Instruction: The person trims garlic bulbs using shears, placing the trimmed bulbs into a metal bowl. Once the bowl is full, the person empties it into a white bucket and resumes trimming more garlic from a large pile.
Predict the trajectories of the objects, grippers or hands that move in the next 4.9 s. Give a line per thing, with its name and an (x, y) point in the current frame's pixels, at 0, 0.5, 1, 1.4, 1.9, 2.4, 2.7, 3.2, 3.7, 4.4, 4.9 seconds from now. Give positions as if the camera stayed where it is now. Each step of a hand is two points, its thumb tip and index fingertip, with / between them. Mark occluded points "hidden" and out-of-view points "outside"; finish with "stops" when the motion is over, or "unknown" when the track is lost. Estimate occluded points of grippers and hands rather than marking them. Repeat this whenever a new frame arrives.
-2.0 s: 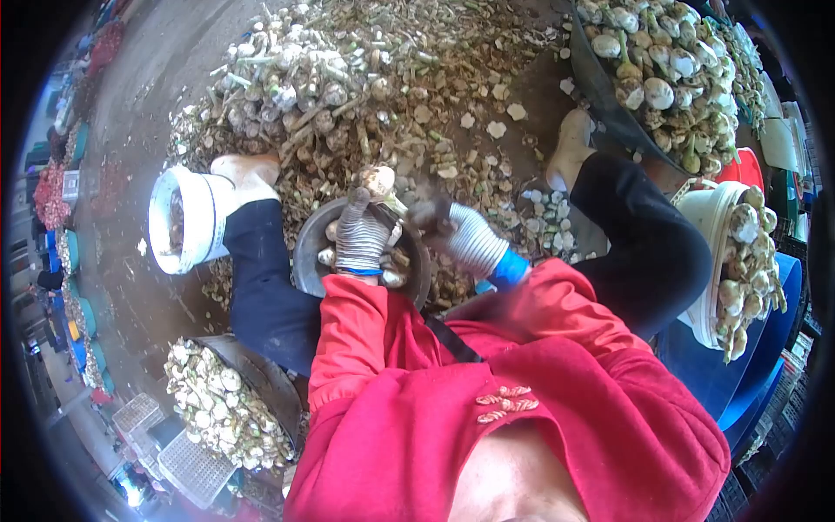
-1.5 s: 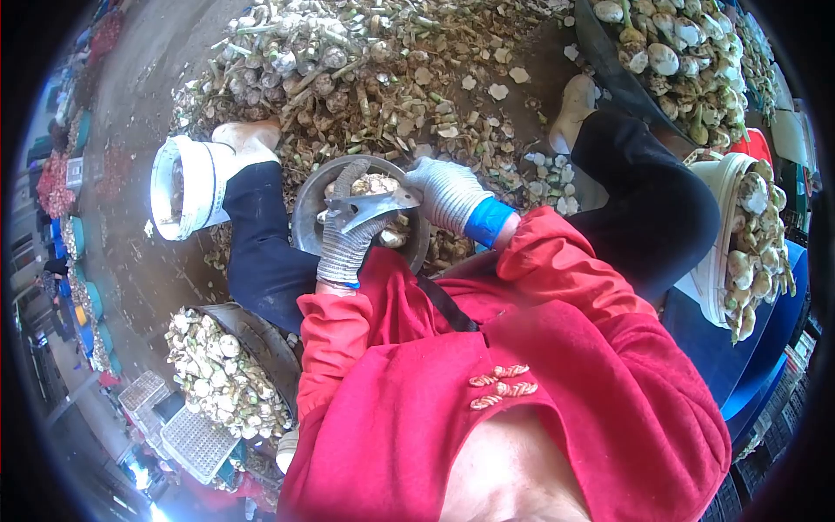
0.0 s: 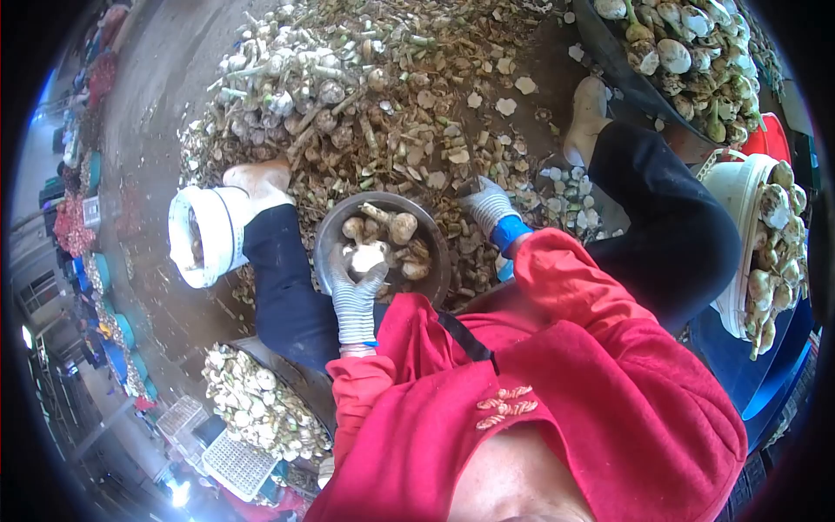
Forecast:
metal garlic trimming knife: (470, 163) (433, 196) (394, 217) (419, 199) (410, 218) (451, 180) (445, 173) (433, 186) (388, 251) (401, 229) (409, 214)
garlic bulb with stalk: hidden hidden (384, 203) (385, 252) (335, 240) (347, 259) hidden hidden hidden hidden hidden
large garlic bulb with stalk: hidden hidden hidden hidden hidden (319, 119) (321, 92) (344, 121) (381, 238) (358, 257) (333, 243)
left hand: (371, 258)/(343, 236) (391, 91)/(372, 70) (407, 238)/(388, 203) (420, 260)/(386, 237) (321, 249)/(341, 222) (350, 256)/(330, 233) (337, 113)/(323, 105) (368, 144)/(339, 115) (406, 254)/(369, 220) (399, 245)/(344, 223) (302, 256)/(346, 217)
right hand: (462, 201)/(463, 192) (432, 204)/(435, 193) (426, 216)/(421, 208) (454, 224)/(457, 216) (412, 244)/(409, 235) (451, 217)/(450, 207) (436, 210)/(435, 200) (425, 196)/(426, 192) (421, 240)/(419, 229) (458, 199)/(454, 189) (420, 230)/(415, 221)

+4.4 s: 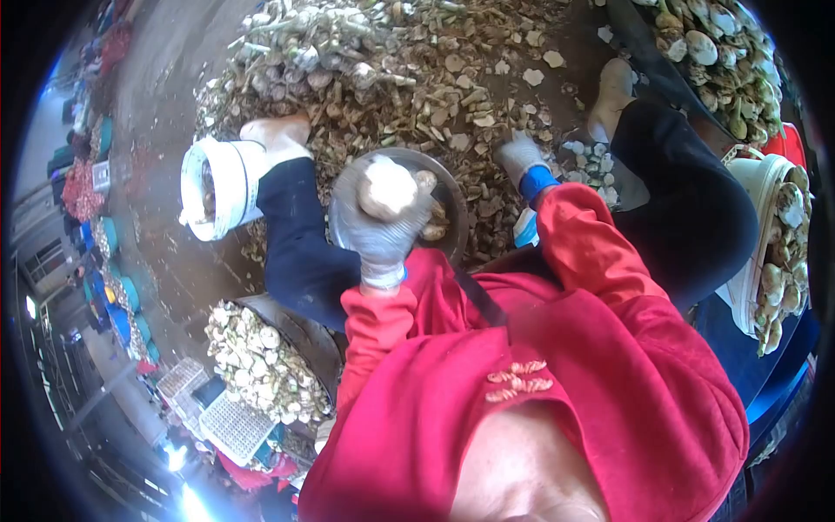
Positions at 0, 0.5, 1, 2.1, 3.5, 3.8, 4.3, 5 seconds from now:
metal garlic trimming knife: (424, 182) (433, 168) (476, 122) (399, 206) (487, 131) (473, 139) (455, 128) (415, 204)
large garlic bulb with stalk: (388, 188) (359, 178) hidden hidden hidden hidden hidden hidden
garlic bulb with long stalk: (364, 76) (364, 76) (364, 76) (392, 183) (349, 208) (393, 188) stops
garlic bulb with stalk: hidden hidden hidden (366, 90) (366, 90) (366, 90) (380, 98) (409, 184)
left hand: (425, 190)/(371, 163) (322, 198)/(371, 161) (353, 156)/(372, 159) (412, 207)/(382, 171) (352, 211)/(355, 187) (361, 121)/(348, 107) (385, 112)/(369, 88) (440, 209)/(400, 173)
right hand: (482, 159)/(478, 150) (443, 184)/(438, 176) (462, 161)/(463, 155) (449, 196)/(439, 186) (483, 167)/(483, 155) (462, 159)/(462, 150) (446, 160)/(447, 153) (454, 196)/(446, 184)

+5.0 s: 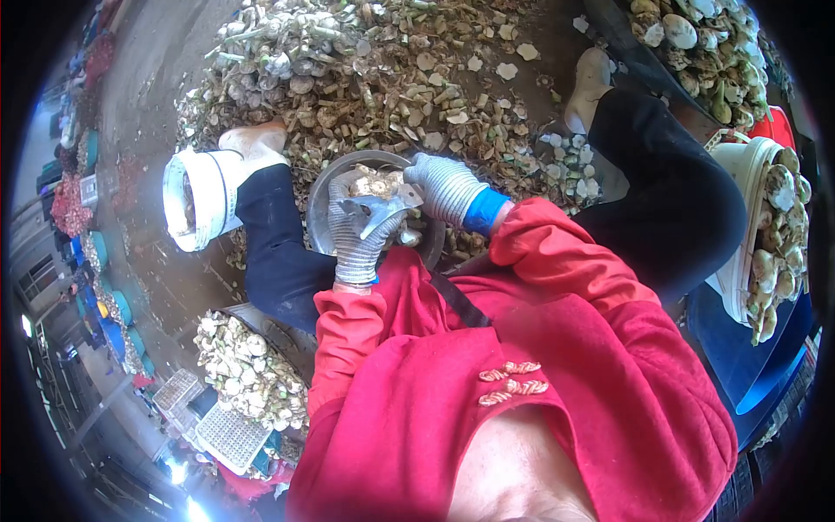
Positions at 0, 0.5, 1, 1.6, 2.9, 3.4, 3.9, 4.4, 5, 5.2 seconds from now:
metal garlic trimming knife: (385, 206) (402, 168) (450, 145) (439, 111) (404, 154) (453, 148) (440, 122) (422, 101) (434, 127) (412, 145)
garlic bulb with stalk: (374, 187) (312, 192) (339, 204) hidden hidden hidden hidden hidden hidden hidden
garlic bulb with stalk: hidden hidden (320, 106) (327, 101) (305, 190) (307, 194) hidden hidden hidden hidden
small garlic bulb: hidden hidden hidden hidden hidden hidden (371, 95) (384, 158) (374, 178) (378, 189)
left hand: (407, 210)/(365, 176) (292, 201)/(320, 176) (331, 202)/(324, 191) (334, 98)/(339, 103) (293, 199)/(318, 174) (316, 204)/(326, 193) (373, 98)/(363, 92) (385, 185)/(375, 159) (375, 199)/(382, 171) (385, 202)/(370, 177)
right hand: (424, 196)/(416, 184) (409, 187)/(408, 172) (445, 169)/(445, 160) (422, 151)/(424, 144) (417, 172)/(418, 167) (454, 172)/(452, 162) (432, 156)/(432, 144) (394, 155)/(389, 144) (402, 181)/(392, 172) (415, 194)/(411, 186)

